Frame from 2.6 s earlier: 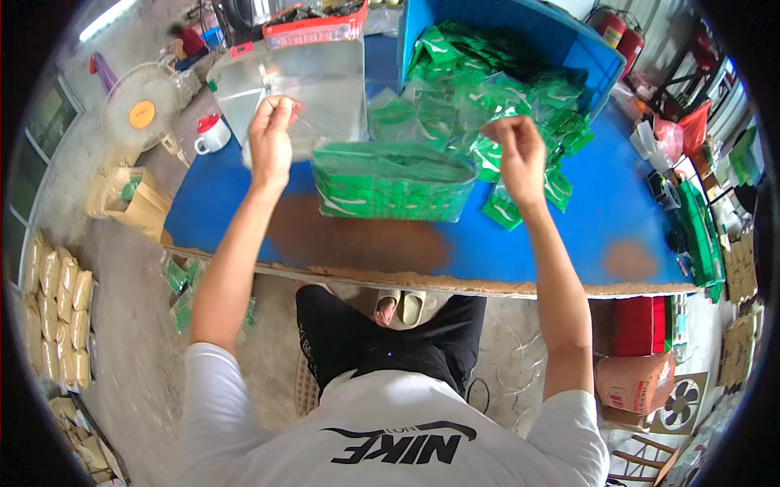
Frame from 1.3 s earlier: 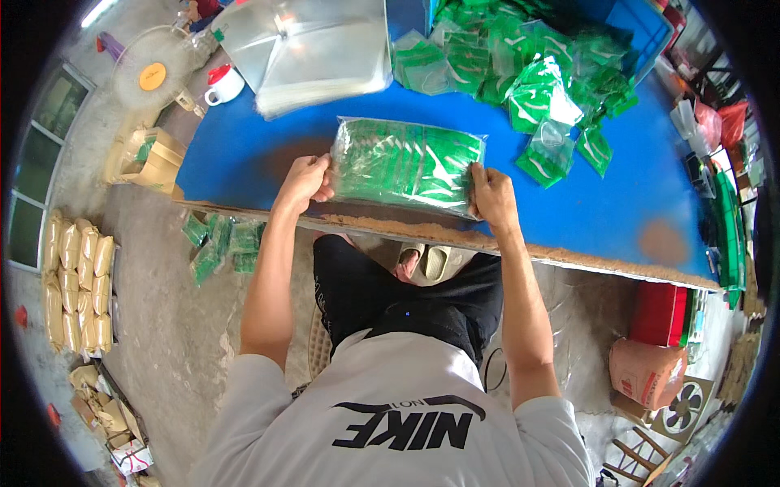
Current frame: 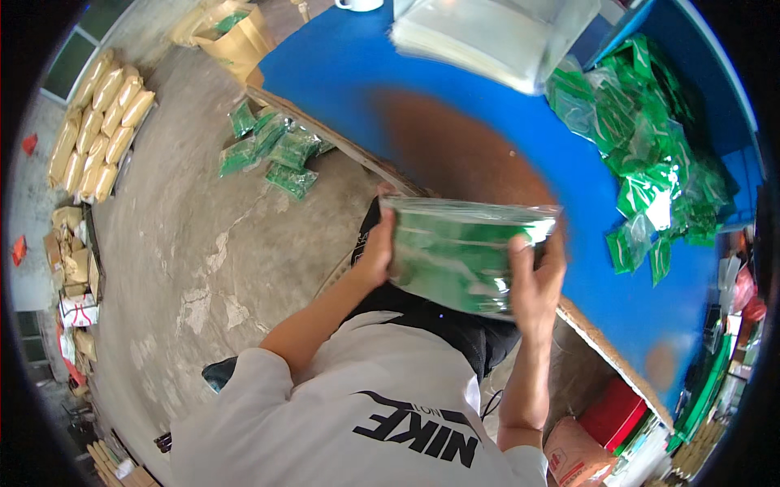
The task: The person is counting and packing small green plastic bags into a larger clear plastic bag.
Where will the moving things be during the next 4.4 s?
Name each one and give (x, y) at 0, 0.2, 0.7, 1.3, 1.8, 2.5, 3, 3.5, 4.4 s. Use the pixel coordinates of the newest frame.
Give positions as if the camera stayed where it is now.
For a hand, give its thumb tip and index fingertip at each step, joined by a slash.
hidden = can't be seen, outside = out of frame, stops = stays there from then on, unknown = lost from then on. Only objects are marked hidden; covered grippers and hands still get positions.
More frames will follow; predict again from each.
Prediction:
clear bag packed with green bags: (463, 256) (328, 245) (270, 166) stops
stack of small green bags: hidden hidden hidden hidden hidden hidden (476, 215) (435, 196) (447, 227)
left hand: (384, 207)/(412, 207) (332, 220)/(353, 222) (244, 174)/(265, 179) (472, 128)/(477, 102) (578, 149)/(578, 104) (532, 157)/(524, 130) (452, 225)/(461, 238) (438, 220)/(439, 207) (452, 260)/(461, 232)
right hand: (513, 235)/(519, 228) (443, 340)/(432, 334) outside/(492, 476) (645, 182)/(665, 168) (626, 136)/(651, 126) (637, 172)/(649, 167) (480, 269)/(494, 229) (491, 183)/(538, 167) (530, 229)/(537, 225)

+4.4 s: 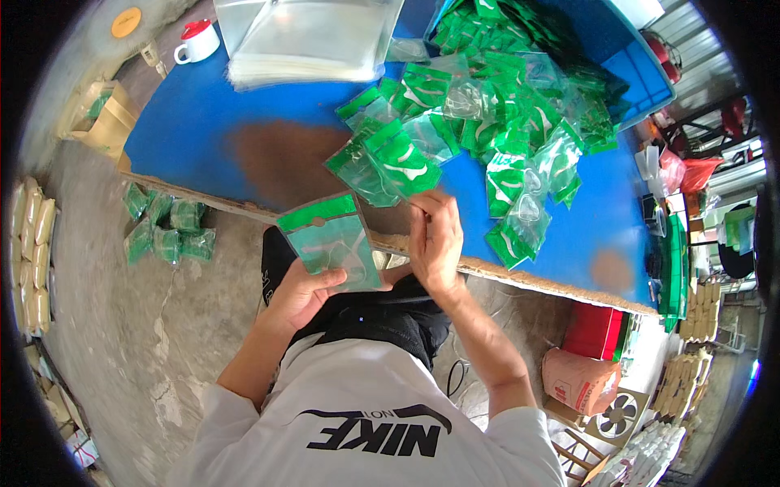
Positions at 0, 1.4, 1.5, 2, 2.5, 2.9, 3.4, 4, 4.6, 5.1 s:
stack of small green bags: (329, 243) (322, 227) (319, 228) (308, 221) (264, 214) (322, 237) (315, 233) (301, 230) (284, 217) (239, 207)
small green plastic bag: hidden hidden hidden hidden hidden hidden hidden (398, 97) (398, 97) (319, 185)
small green plastic bag: hidden hidden hidden (371, 156) (336, 218) (362, 229) hidden hidden hidden hidden
left hand: (342, 273)/(346, 242) (328, 260)/(333, 240) (323, 255)/(329, 237) (312, 251)/(313, 232) (271, 254)/(266, 225) (318, 268)/(310, 233) (312, 254)/(315, 237) (295, 253)/(297, 236) (280, 250)/(292, 227) (237, 240)/(243, 211)
right hand: (409, 215)/(413, 208) (386, 220)/(397, 187) (376, 241)/(383, 203) (393, 185)/(410, 153) (365, 239)/(353, 199) (380, 206)/(377, 226) (366, 255)/(354, 231) (384, 113)/(392, 98) (343, 192)/(343, 186) (334, 215)/(338, 196)

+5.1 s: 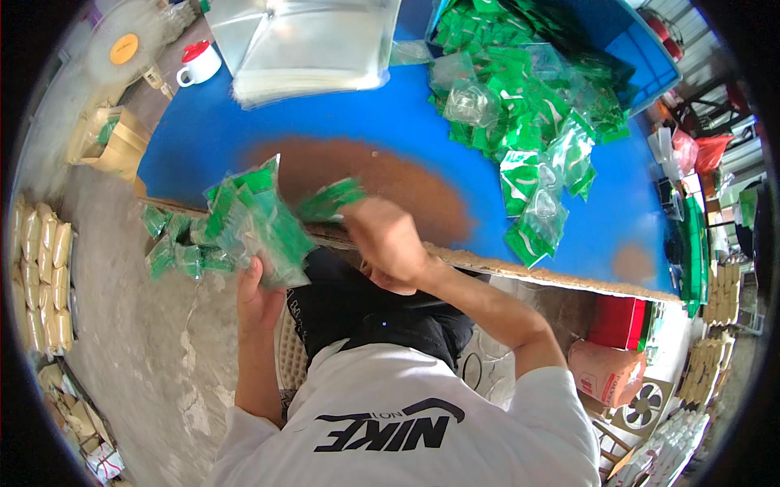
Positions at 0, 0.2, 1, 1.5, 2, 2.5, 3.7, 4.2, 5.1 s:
stack of small green bags: (256, 225) (299, 206) (333, 244) (336, 235) (332, 244) (283, 224) (334, 244) (344, 242) (383, 244)
small green plastic bag: (331, 201) (345, 190) hidden hidden hidden hidden hidden hidden hidden
small green plastic bag: (411, 52) (411, 52) (411, 52) (411, 52) (404, 67) (408, 105) hidden hidden hidden
left hand: (257, 258)/(261, 229) (289, 245)/(297, 216) (339, 274)/(332, 247) (336, 273)/(325, 242) (325, 281)/(316, 255) (283, 263)/(273, 240) (332, 275)/(327, 248) (333, 275)/(321, 249) (364, 283)/(377, 257)
right hand: (350, 226)/(351, 208) (362, 205)/(358, 211) (383, 233)/(364, 188) (431, 69)/(433, 55) (399, 91)/(421, 83) (359, 143)/(395, 125) (377, 209)/(369, 196) (488, 207)/(499, 190) (578, 220)/(577, 218)

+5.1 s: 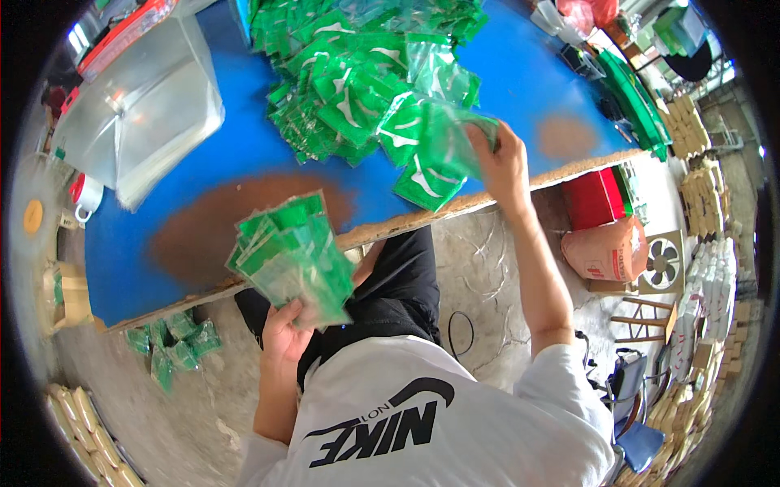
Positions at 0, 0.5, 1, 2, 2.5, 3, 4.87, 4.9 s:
stack of small green bags: (292, 259) (287, 260) (283, 262) (268, 264) (266, 264) (254, 254) (249, 197) (249, 196)
left hand: (292, 304)/(296, 273) (289, 300)/(286, 269) (292, 301)/(297, 270) (271, 295)/(272, 268) (274, 288)/(267, 265) (260, 268)/(258, 248) (182, 209)/(208, 164) (183, 228)/(212, 169)
right hand: (470, 132)/(471, 130) (396, 219)/(419, 180) (356, 248)/(351, 244) (374, 205)/(371, 201) (327, 138)/(349, 118) (313, 192)/(321, 177) (272, 233)/(279, 181) (272, 233)/(280, 183)

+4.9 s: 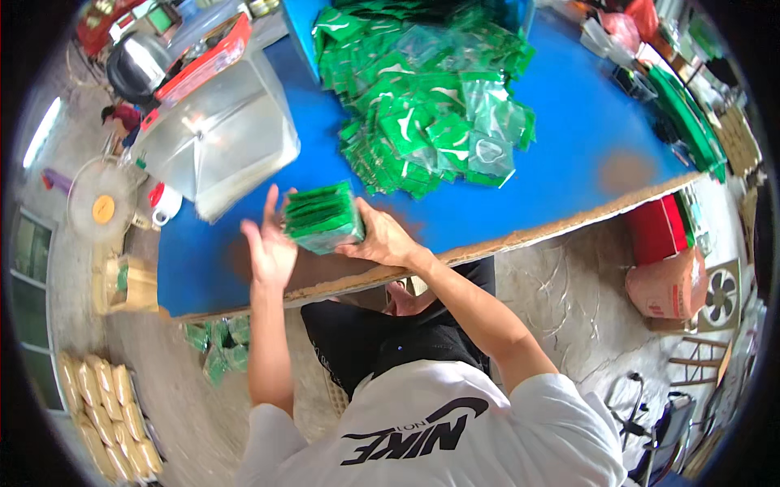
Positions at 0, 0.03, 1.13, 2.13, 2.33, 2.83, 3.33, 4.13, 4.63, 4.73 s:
stack of small green bags: (323, 218) (322, 217) (281, 232) (285, 239) (283, 240) (307, 181) (303, 165) (283, 228) (275, 230) (270, 232)
left hand: (262, 222)/(287, 187) (262, 238)/(290, 191) (299, 253)/(276, 237) (303, 261)/(277, 246) (301, 262)/(278, 247) (312, 200)/(307, 182) (304, 167)/(304, 158) (301, 246)/(279, 232) (291, 244)/(271, 233) (283, 249)/(264, 236)
right hand: (341, 251)/(350, 206) (341, 251)/(351, 208) (387, 153)/(404, 103) (427, 124)/(427, 74) (416, 136)/(421, 94) (393, 165)/(401, 118) (350, 160)/(353, 138) (440, 130)/(410, 111) (360, 208)/(359, 157) (358, 237)/(355, 189)

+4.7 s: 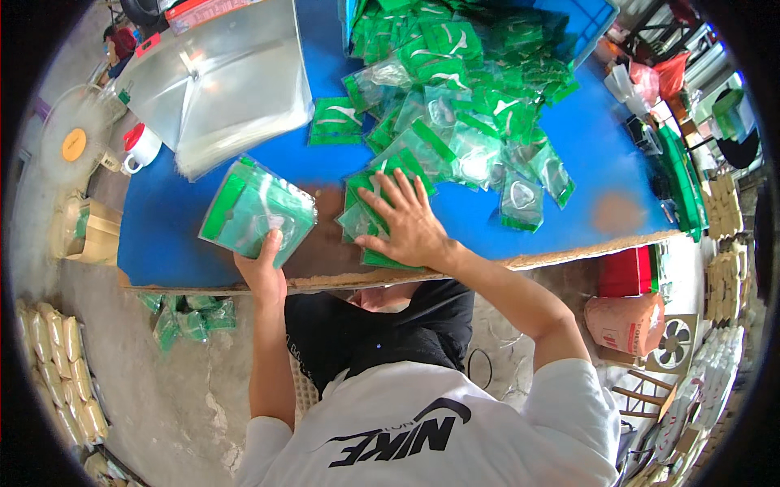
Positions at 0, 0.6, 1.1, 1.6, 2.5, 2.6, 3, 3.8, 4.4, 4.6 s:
stack of small green bags: (257, 213) (305, 284) (300, 304) (297, 296) (277, 295) (262, 298) (296, 284) (296, 303) (373, 291) (336, 285)
small green plastic bag: (336, 122) (336, 122) (336, 122) (336, 122) (336, 122) (336, 122) (336, 122) (317, 182) hidden hidden
small green plastic bag: (522, 201) (522, 201) (522, 201) (522, 201) (522, 201) (522, 201) (522, 201) (522, 201) (522, 201) (504, 215)
left hand: (272, 236)/(248, 215) (295, 319)/(314, 285) (287, 344)/(289, 306) (285, 340)/(293, 311) (281, 327)/(274, 298) (264, 336)/(262, 304) (289, 321)/(300, 283) (291, 339)/(291, 313) (348, 341)/(354, 289) (325, 335)/(337, 287)
right hand: (360, 236)/(365, 182) (388, 238)/(386, 240) (418, 254)/(418, 242) (361, 277)/(372, 253) (335, 279)/(347, 248) (336, 288)/(344, 266) (358, 263)/(361, 267) (330, 257)/(322, 199) (458, 207)/(470, 206) (462, 240)/(486, 219)

